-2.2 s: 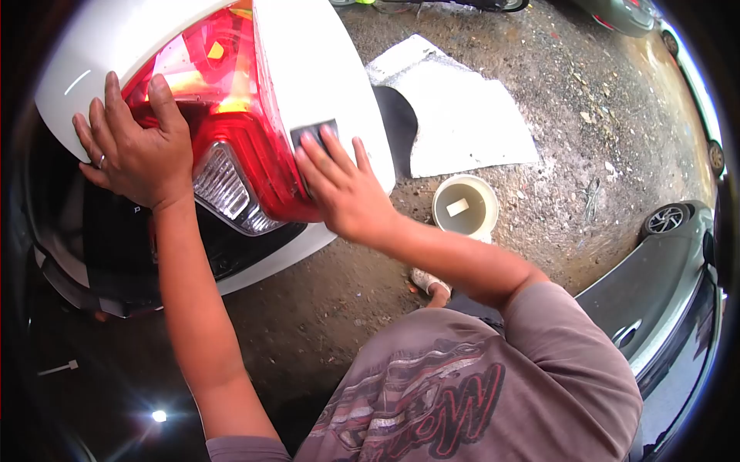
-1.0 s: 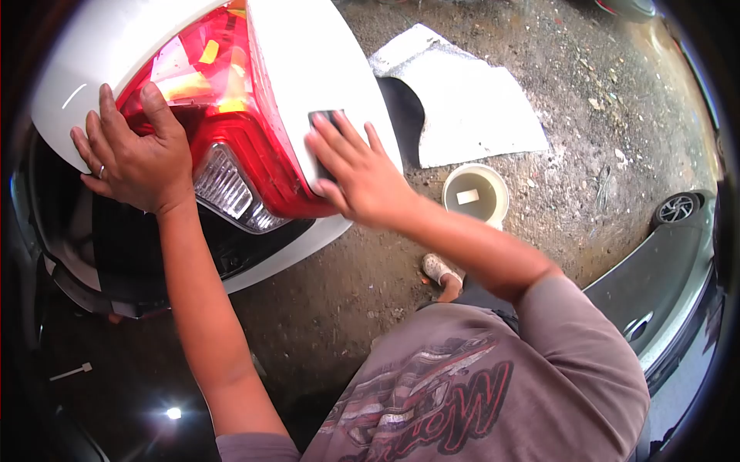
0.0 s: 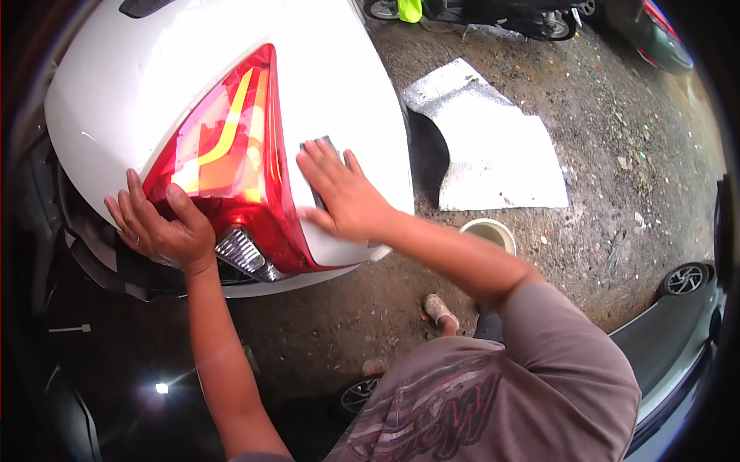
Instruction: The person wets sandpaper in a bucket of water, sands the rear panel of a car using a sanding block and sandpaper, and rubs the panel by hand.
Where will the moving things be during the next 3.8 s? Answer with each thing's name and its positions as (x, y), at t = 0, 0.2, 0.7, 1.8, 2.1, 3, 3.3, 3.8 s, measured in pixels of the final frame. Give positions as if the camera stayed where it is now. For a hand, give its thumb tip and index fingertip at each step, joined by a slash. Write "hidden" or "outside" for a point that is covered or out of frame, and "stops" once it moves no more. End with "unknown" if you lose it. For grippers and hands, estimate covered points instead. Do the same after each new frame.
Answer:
dark gray folded sandpaper: (320, 167) (327, 178) (328, 184) (305, 91) (301, 72) (313, 88) (329, 138) (341, 148)
right hand: (302, 211)/(306, 155) (304, 218)/(308, 159) (316, 214)/(307, 167) (290, 118)/(292, 83) (281, 85)/(286, 56) (291, 110)/(298, 76) (304, 169)/(306, 120) (315, 171)/(319, 125)

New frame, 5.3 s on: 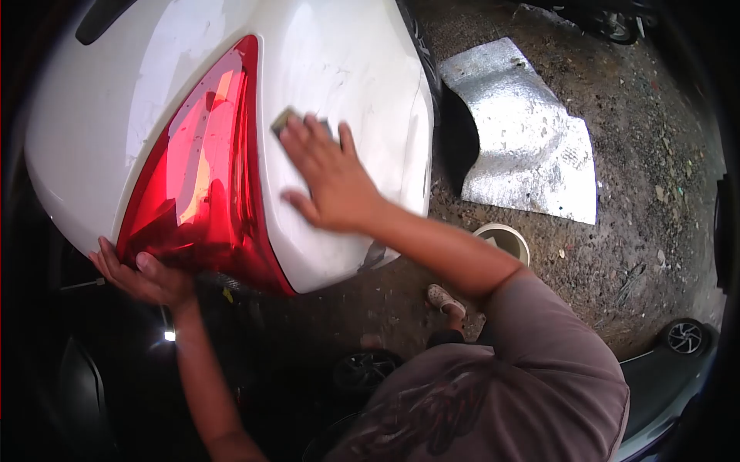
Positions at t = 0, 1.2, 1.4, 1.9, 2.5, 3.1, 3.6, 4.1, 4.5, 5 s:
dark gray folded sandpaper: (303, 141) (284, 383) (278, 391) (271, 392) (273, 400) (283, 397) (375, 347) (311, 203) (295, 197) (353, 157)
left hand: (142, 255)/(105, 236) (257, 379)/(274, 350) (258, 379)/(264, 364) (261, 387)/(251, 366) (257, 394)/(261, 389) (267, 389)/(272, 385) (282, 351)/(287, 347) (94, 222)/(65, 211) (100, 213)/(83, 196) (100, 215)/(88, 192)
right hand: (286, 176)/(297, 116) (284, 407)/(276, 377) (270, 412)/(263, 379) (273, 402)/(266, 386) (267, 399)/(285, 397) (279, 399)/(273, 375) (380, 348)/(369, 327) (326, 234)/(318, 195) (283, 230)/(284, 178) (359, 150)/(359, 116)

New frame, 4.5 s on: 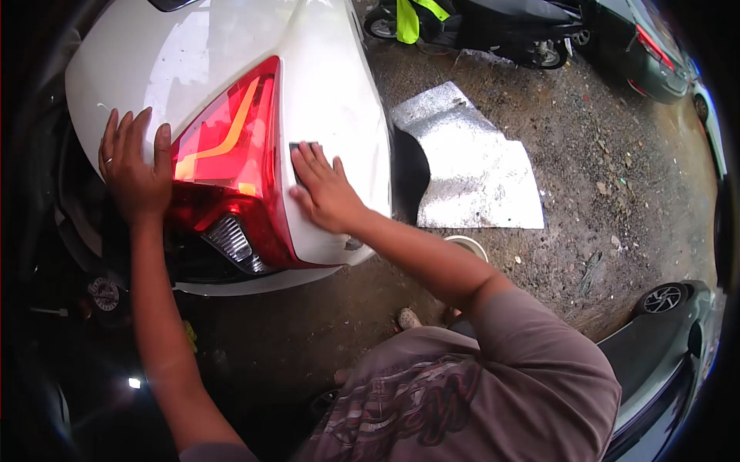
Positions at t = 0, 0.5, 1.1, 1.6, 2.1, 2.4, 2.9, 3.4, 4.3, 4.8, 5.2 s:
dark gray folded sandpaper: (306, 164) (346, 144) (323, 154) (313, 124) (316, 78) (301, 113) (333, 75) (348, 82) (363, 94) (368, 101) (368, 129)
left hand: (160, 127)/(145, 110) (156, 131)/(147, 113) (157, 132)/(149, 111) (156, 132)/(148, 111) (157, 131)/(147, 111) (159, 131)/(146, 112) (153, 135)/(143, 115) stops
right hand: (295, 189)/(299, 152) (351, 138)/(350, 117) (316, 174)/(317, 140) (306, 148)/(306, 117) (299, 106)/(303, 83) (292, 131)/(293, 101) (311, 93)/(320, 75) (328, 92)/(343, 78) (341, 102)/(356, 93) (348, 109)/(361, 102) (351, 133)/(365, 123)

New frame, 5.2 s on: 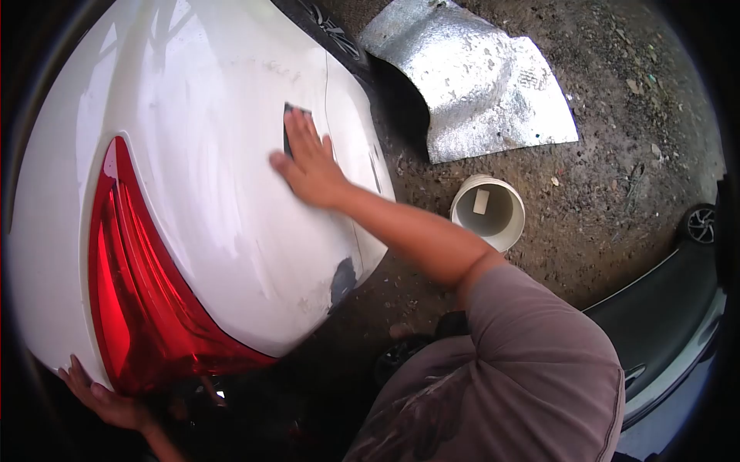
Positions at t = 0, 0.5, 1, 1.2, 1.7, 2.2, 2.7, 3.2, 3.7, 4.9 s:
dark gray folded sandpaper: (297, 131) (306, 107) (317, 118) (330, 169) (327, 156) (320, 114) (314, 85) (295, 87) (298, 75) (317, 81)
left hand: (92, 386)/(72, 359) (90, 391)/(68, 359) (96, 385)/(76, 350) (95, 385)/(77, 352) (100, 381)/(77, 352) (118, 324)/(101, 354) (117, 332)/(98, 360) (92, 381)/(73, 368) (88, 368)/(73, 350) (88, 389)/(74, 353)
right hand: (270, 162)/(293, 117) (283, 148)/(306, 109) (296, 149)/(315, 111) (313, 212)/(325, 158) (315, 196)/(326, 145) (299, 137)/(321, 104) (289, 91)/(318, 76) (268, 100)/(294, 73) (280, 97)/(293, 60) (287, 83)/(316, 67)

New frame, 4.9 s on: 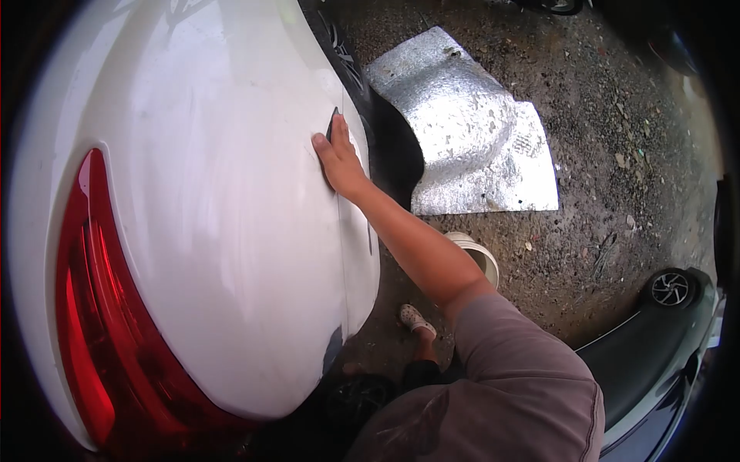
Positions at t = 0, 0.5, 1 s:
dark gray folded sandpaper: (334, 127) (296, 142) (279, 45)
right hand: (304, 124)/(335, 108) (259, 175)/(290, 107) (220, 90)/(263, 40)

